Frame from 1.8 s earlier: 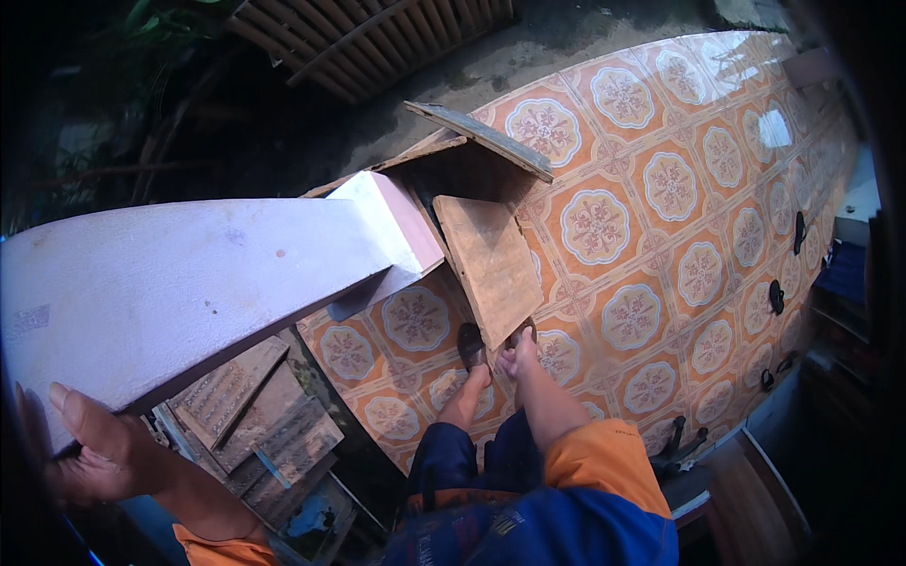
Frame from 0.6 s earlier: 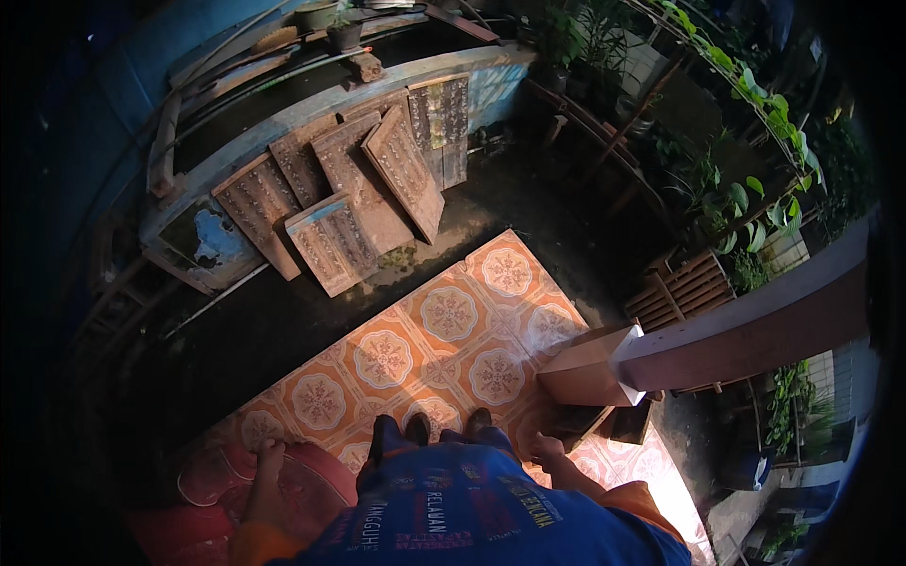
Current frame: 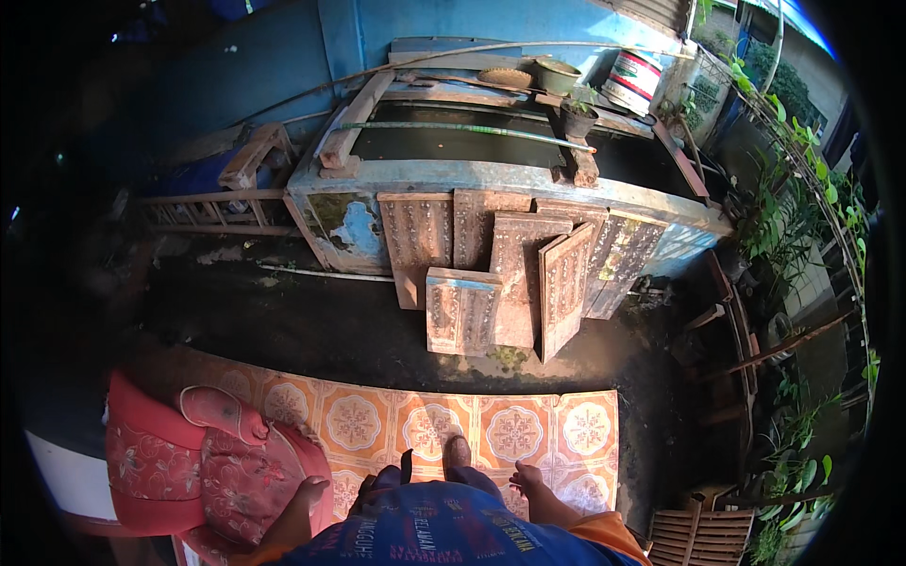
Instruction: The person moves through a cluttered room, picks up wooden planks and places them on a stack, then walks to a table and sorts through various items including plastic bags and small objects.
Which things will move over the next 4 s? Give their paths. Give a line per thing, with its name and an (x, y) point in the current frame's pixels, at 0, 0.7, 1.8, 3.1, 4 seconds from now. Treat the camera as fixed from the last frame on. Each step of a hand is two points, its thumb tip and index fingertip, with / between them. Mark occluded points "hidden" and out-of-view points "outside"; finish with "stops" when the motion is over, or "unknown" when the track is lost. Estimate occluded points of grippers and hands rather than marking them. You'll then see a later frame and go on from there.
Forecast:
left hand: (331, 480)/(329, 479) (341, 480)/(342, 486) (272, 377)/(276, 383) (158, 245)/(146, 247) (138, 266)/(131, 268)
right hand: (516, 459)/(513, 468) (488, 374)/(492, 384) (375, 279)/(378, 282) (152, 254)/(152, 276) (120, 245)/(120, 265)

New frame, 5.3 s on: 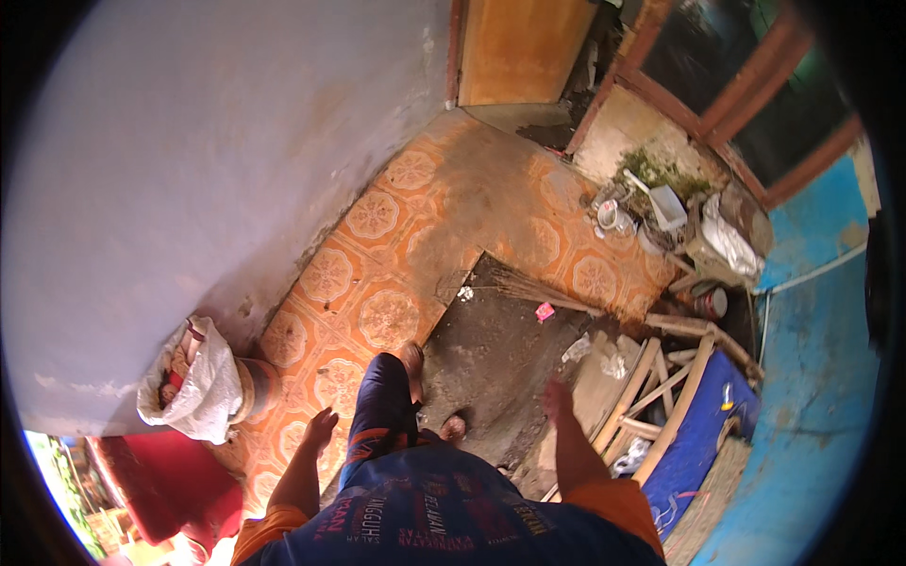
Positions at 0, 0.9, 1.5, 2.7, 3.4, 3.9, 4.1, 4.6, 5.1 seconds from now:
orange plywood door: (521, 51) (521, 51) (521, 51) outside outside outside outside outside outside
left hand: (337, 415)/(332, 407) (350, 195)/(350, 205) (375, 147)/(368, 158) (512, 4)/outside outside outside outside outside outside
right hand: (549, 380)/(548, 391) (505, 245)/(513, 242) (526, 183)/(525, 191) (565, 99)/(564, 101) (595, 90)/(588, 93) (601, 69)/(595, 74) (601, 61)/(595, 68) (611, 49)/(601, 55) (608, 39)/(602, 40)

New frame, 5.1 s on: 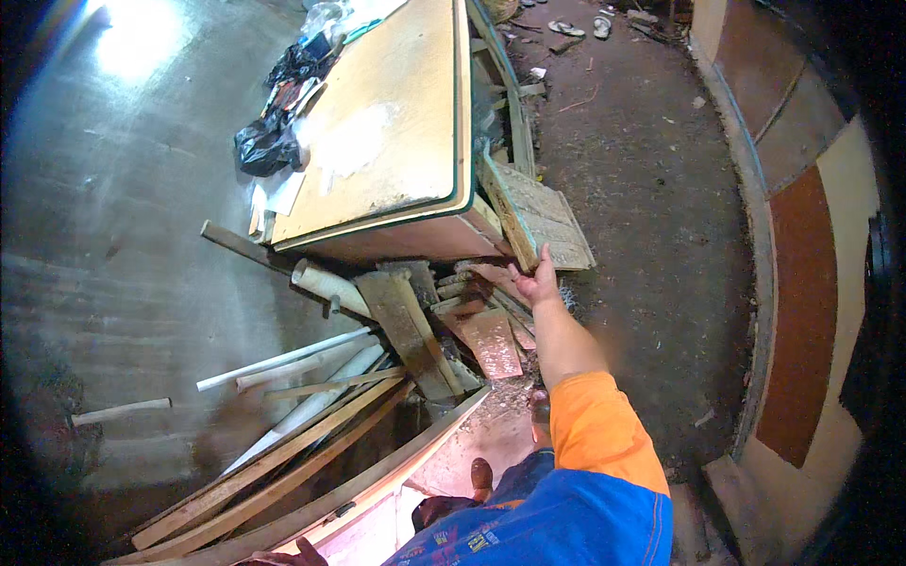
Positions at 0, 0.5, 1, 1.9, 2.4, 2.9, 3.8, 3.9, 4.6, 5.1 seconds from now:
wooden slat panel: (535, 216) (554, 231) (599, 349) (485, 503) (454, 554) outside outside outside outside outside
orange plywood door: (340, 521) (341, 521) (304, 526) (263, 468) (314, 501) (373, 516) hidden hidden hidden hidden
left hand: (290, 529)/(245, 539) (285, 528)/(243, 542) (310, 520)/(292, 524) (402, 524)/(377, 520) (417, 558)/(418, 544) outside/(449, 553) outside outside outside outside
right hand: (536, 246)/(522, 245) (568, 268)/(556, 265) (607, 404)/(594, 396) (488, 556)/(482, 545) outside outside outside outside outside outside

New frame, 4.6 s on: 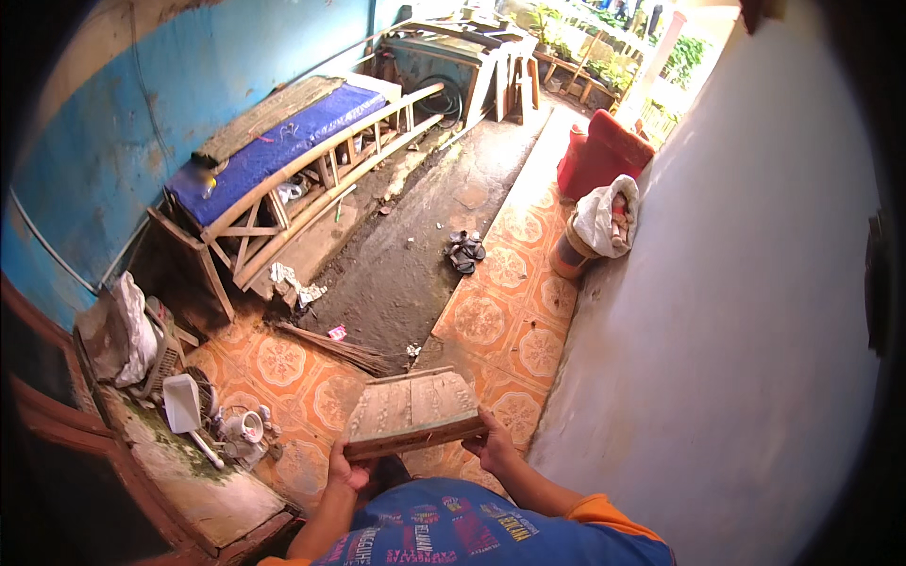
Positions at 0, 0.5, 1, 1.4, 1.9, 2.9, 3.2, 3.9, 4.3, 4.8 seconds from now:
wooden slat panel: (413, 412) (436, 305) (527, 254) (576, 238) (580, 180) (568, 126) (559, 119) (540, 101) (540, 97) (548, 91)
left hand: (343, 437)/(359, 434) (404, 338)/(408, 340) (491, 259)/(491, 272) (433, 291)/(426, 303) (456, 235)/(456, 243) (483, 153)/(478, 160) (469, 162)/(466, 170) (457, 115)/(455, 120) (461, 106)/(459, 111) (478, 99)/(476, 103)
right hand: (482, 409)/(473, 416) (476, 325)/(468, 338) (551, 272)/(545, 278) (585, 249)/(591, 249) (598, 182)/(601, 177) (574, 127)/(577, 127) (566, 118)/(569, 118) (550, 98)/(553, 98) (545, 97)/(549, 98) (553, 91)/(558, 92)

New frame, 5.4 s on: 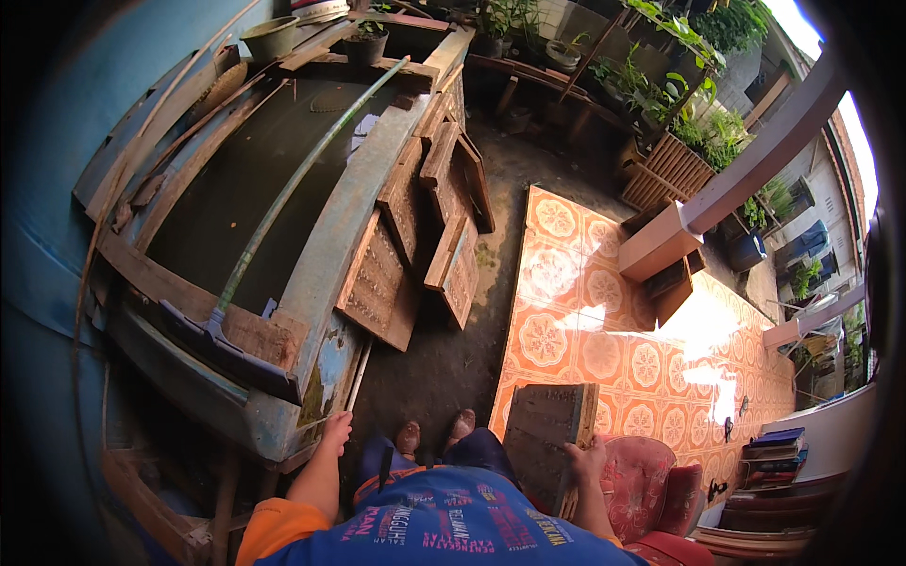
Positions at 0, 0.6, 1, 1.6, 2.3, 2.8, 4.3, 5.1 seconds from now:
wooden slat panel: (549, 439) (586, 324) (572, 253) (566, 173) (541, 110) (499, 123) (466, 124) (466, 124)
left hand: (351, 416)/(350, 417) (365, 396)/(357, 399) (402, 264)/(383, 245) (381, 195)/(358, 178) (351, 200)/(324, 204) (353, 207)/(325, 209) (363, 203)/(334, 202) (406, 322)/(398, 326)
right hand: (569, 446)/(583, 435) (570, 355)/(585, 345) (594, 290)/(605, 280) (600, 205)/(598, 196) (535, 142)/(534, 143) (491, 153)/(489, 156) (539, 219)/(538, 219) (464, 147)/(442, 182)

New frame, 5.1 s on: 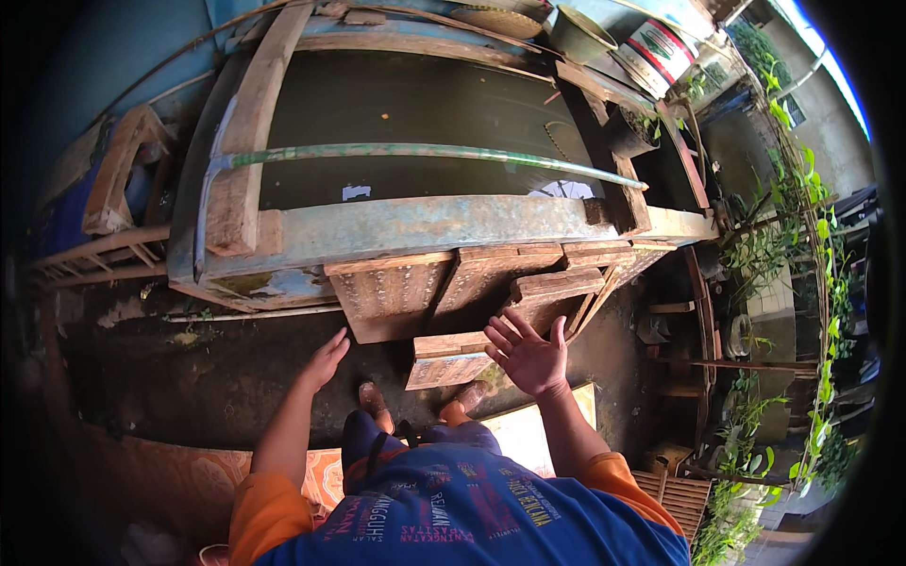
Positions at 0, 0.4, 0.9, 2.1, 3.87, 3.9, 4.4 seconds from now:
left hand: (345, 344)/(344, 335) (263, 504)/(269, 506) (325, 526)/(338, 520) (220, 458)/(231, 463) (89, 425)/(96, 433) (94, 429)/(102, 437) (94, 439)/(101, 440)
right hand: (564, 316)/(507, 313) (343, 287)/(304, 303) (260, 381)/(275, 382) (332, 325)/(338, 324) (59, 362)/(63, 359) (61, 357)/(66, 353) (65, 318)/(68, 316)

